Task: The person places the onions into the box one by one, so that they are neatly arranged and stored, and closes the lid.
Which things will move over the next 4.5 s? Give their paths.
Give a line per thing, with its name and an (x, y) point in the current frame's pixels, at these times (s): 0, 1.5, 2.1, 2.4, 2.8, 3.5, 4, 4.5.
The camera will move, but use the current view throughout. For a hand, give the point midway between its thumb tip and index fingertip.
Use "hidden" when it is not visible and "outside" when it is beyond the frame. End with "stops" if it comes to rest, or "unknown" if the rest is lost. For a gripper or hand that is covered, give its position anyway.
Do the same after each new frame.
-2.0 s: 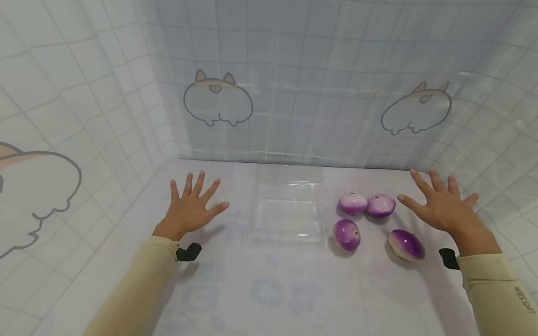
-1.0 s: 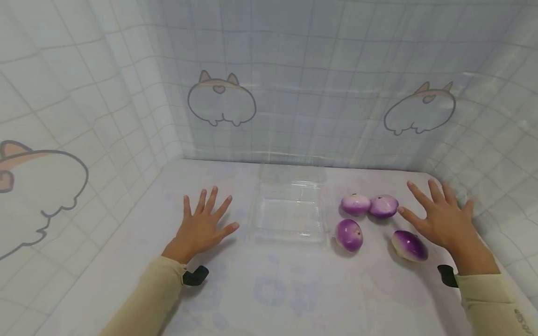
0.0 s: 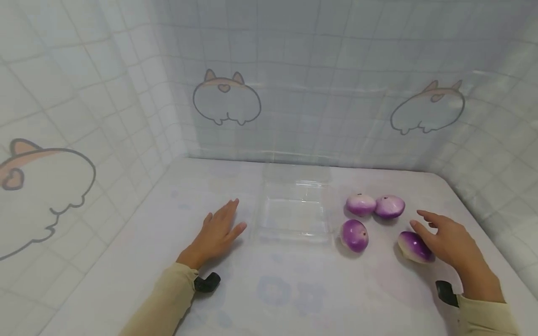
purple and white onion: (416, 247) (416, 247) (416, 247) (416, 247) (415, 247) (409, 236) (397, 228) (391, 213)
left hand: (232, 213) (248, 199) (251, 202) stops
right hand: (410, 220) (410, 226) (411, 228) (411, 230) (410, 236) (406, 227) (399, 221) (395, 212)

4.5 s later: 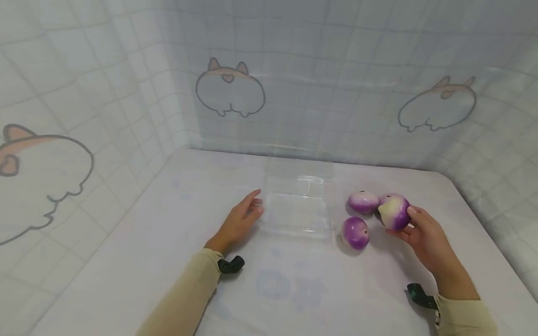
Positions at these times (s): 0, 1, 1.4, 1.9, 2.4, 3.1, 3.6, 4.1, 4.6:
purple and white onion: (394, 213) (370, 197) (365, 196) (352, 195) (343, 195) (322, 187) (309, 187) (299, 182) (290, 184)
right hand: (399, 211) (372, 191) (365, 190) (353, 189) (345, 188) (323, 181) (306, 177) (295, 172) (284, 173)

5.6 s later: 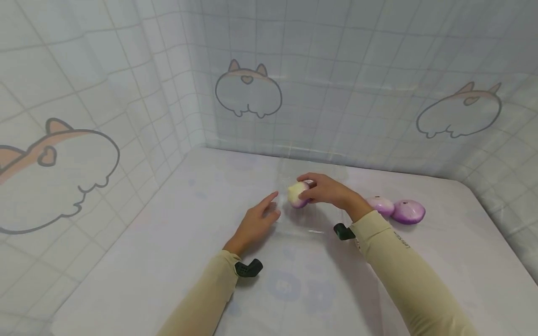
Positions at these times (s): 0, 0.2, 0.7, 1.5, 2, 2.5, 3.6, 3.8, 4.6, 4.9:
right hand: (291, 190) (289, 190) (289, 193) (292, 191) (297, 192) (296, 193) (327, 195) (335, 195) (367, 206) (370, 213)

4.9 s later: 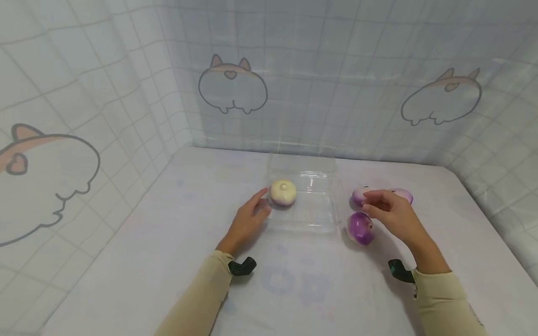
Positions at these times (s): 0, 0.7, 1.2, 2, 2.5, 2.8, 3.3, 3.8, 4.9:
purple and white onion: (361, 229) (360, 229) (360, 230) (369, 225) (368, 221) (370, 220) (371, 217) (371, 215) (370, 211)
right hand: (358, 204) (356, 223) (355, 224) (369, 219) (368, 214) (369, 211) (371, 209) stops

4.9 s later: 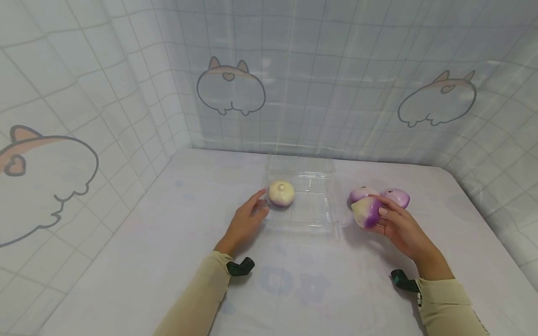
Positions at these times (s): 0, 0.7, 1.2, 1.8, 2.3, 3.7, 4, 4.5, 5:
purple and white onion: (367, 212) (361, 206) (355, 204) (355, 200) (350, 191) (317, 187) (308, 188) (295, 199) (289, 202)
right hand: (369, 206) (363, 199) (357, 196) (356, 188) (347, 180) (313, 180) (303, 183) (289, 194) (283, 198)

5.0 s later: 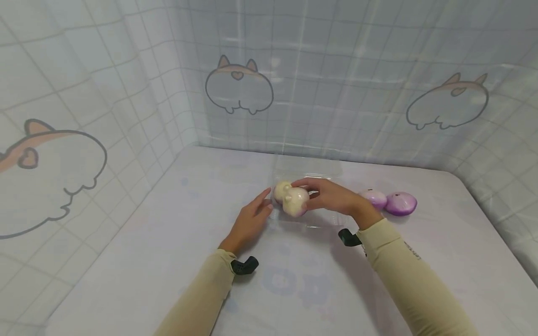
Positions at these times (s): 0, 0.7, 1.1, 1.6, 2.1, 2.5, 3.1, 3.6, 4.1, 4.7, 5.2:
purple and white onion: (295, 202) (291, 206) (291, 207) (289, 209) stops
right hand: (289, 198) (287, 199) (288, 203) (285, 204) (283, 205) (285, 205) (286, 204) (304, 191) (331, 187) (369, 189) (402, 187)

